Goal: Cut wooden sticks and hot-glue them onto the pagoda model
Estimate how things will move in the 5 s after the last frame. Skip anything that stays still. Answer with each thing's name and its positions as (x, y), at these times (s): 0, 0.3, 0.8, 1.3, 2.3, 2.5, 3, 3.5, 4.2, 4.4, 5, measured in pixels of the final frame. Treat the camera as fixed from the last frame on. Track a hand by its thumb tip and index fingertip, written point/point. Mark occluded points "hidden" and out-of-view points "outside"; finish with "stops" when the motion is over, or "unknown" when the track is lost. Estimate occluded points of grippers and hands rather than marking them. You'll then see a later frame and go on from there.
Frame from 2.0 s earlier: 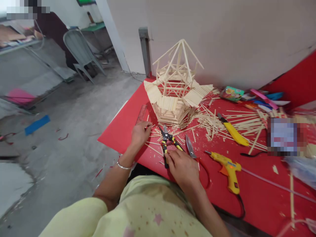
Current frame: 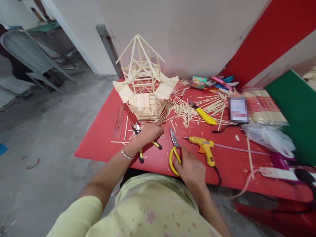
yellow and red handled scissors: (177, 147) (177, 147) (171, 143) (171, 141) (162, 144) (160, 144) (165, 153) (169, 158) (169, 156) (169, 157) (176, 144)
short wooden stick piece: hidden hidden hidden (177, 126) (150, 127) (148, 128) (153, 136) (157, 142) (159, 143) (160, 143) (163, 143)
left hand: (161, 131)/(161, 133) (161, 131)/(161, 133) (170, 124)/(170, 126) (177, 122)/(178, 125) (155, 129)/(154, 131) (153, 130)/(153, 133) (157, 139)/(157, 142) (159, 146)/(160, 152) (161, 144)/(162, 151) (163, 144)/(163, 152) (161, 140)/(164, 146)
right hand: (180, 158)/(183, 146) (179, 158)/(181, 146) (172, 152)/(174, 141) (172, 152)/(174, 141) (159, 148)/(165, 135) (159, 148)/(163, 136) (164, 155)/(167, 145) (175, 164)/(170, 151) (173, 160)/(168, 151) (172, 162)/(169, 153) (167, 144)/(171, 136)

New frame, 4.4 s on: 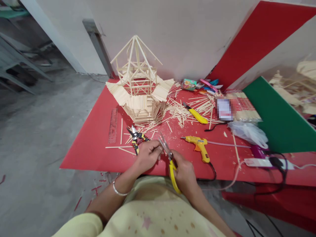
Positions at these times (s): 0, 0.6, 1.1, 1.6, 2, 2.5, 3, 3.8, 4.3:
yellow and red handled scissors: (170, 159) (178, 145) (170, 144) (167, 151) (167, 153) (171, 148) (165, 139) (160, 146) (159, 147)
short wooden stick piece: (160, 145) (163, 145) (158, 139) (150, 138) (151, 139) (155, 136) (159, 138) (146, 129) (146, 130)
left hand: (164, 146)/(165, 154) (162, 142)/(164, 148) (158, 139)/(159, 145) (154, 140)/(158, 143) (154, 142)/(157, 146) (154, 139)/(157, 144) (159, 138)/(159, 146) (148, 131)/(150, 138) (150, 134)/(151, 140)
right hand: (173, 163)/(168, 154) (168, 146)/(171, 138) (164, 150)/(167, 138) (164, 158)/(166, 144) (164, 158)/(165, 146) (167, 151)/(169, 143) (162, 141)/(161, 132) (156, 151)/(158, 139) (156, 153)/(157, 141)

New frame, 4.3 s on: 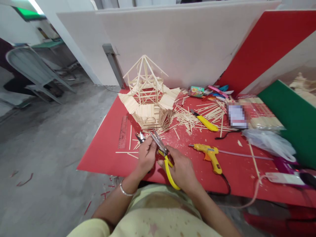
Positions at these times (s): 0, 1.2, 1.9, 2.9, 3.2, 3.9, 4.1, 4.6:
yellow and red handled scissors: (165, 154) (165, 155) (166, 157) (167, 156) (176, 150) (169, 144) (170, 144) (167, 152)
short wooden stick piece: (153, 137) (152, 138) (153, 140) (155, 140) (159, 141) (159, 141) (160, 141) (151, 136)
left hand: (156, 141)/(158, 147) (155, 143)/(158, 147) (155, 144)/(157, 150) (157, 143)/(158, 151) (159, 141)/(161, 146) (158, 138)/(162, 150) (161, 141)/(160, 145) (153, 138)/(152, 138)
right hand: (163, 160)/(164, 148) (161, 160)/(163, 151) (164, 160)/(165, 152) (164, 160)/(166, 155) (168, 151)/(171, 144) (163, 145)/(164, 136) (162, 145)/(163, 135) (162, 160)/(166, 147)

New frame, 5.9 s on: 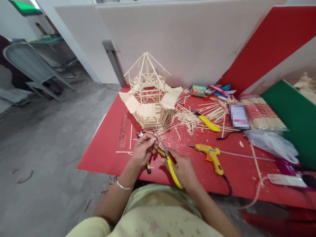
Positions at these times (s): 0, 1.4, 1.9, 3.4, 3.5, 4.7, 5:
yellow and red handled scissors: (168, 157) (155, 145) stops
yellow hot glue gun: (211, 153) (211, 153) (211, 153) (211, 153) (211, 153) (204, 127) (168, 95)
short wooden stick piece: (154, 136) (137, 120) (135, 115) (134, 114) (133, 116) (138, 120) (135, 116)
left hand: (154, 139)/(154, 140) (136, 123)/(139, 122) (136, 122)/(137, 117) (134, 123)/(135, 116) (132, 124)/(135, 119) (138, 121)/(139, 122) (134, 118)/(136, 120)
right hand: (164, 158)/(165, 151) (142, 123)/(139, 122) (139, 118)/(135, 112) (138, 120)/(134, 114) (138, 123)/(133, 116) (198, 138)/(201, 135) (161, 111)/(172, 103)

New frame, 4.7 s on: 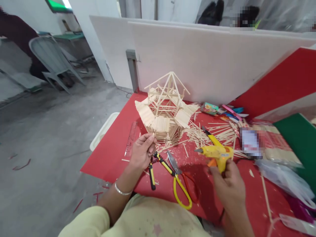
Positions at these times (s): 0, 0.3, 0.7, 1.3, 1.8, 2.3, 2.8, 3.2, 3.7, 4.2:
yellow hot glue gun: (220, 154) (191, 120) (177, 115) (173, 116) (173, 116) (174, 117) (173, 116) (173, 116) (173, 116) (174, 119)
short wooden stick piece: (153, 136) (150, 130) (150, 128) stops
left hand: (154, 137)/(154, 137) (149, 133)/(150, 134) (150, 131)/(150, 132) stops
right hand: (211, 164)/(214, 161) (180, 133)/(192, 127) (176, 125)/(185, 117) (174, 125)/(181, 117) (175, 126)/(181, 116) (175, 126)/(182, 118) (175, 125)/(181, 117) (175, 125)/(181, 117) (175, 124)/(181, 117) (177, 127)/(182, 120)

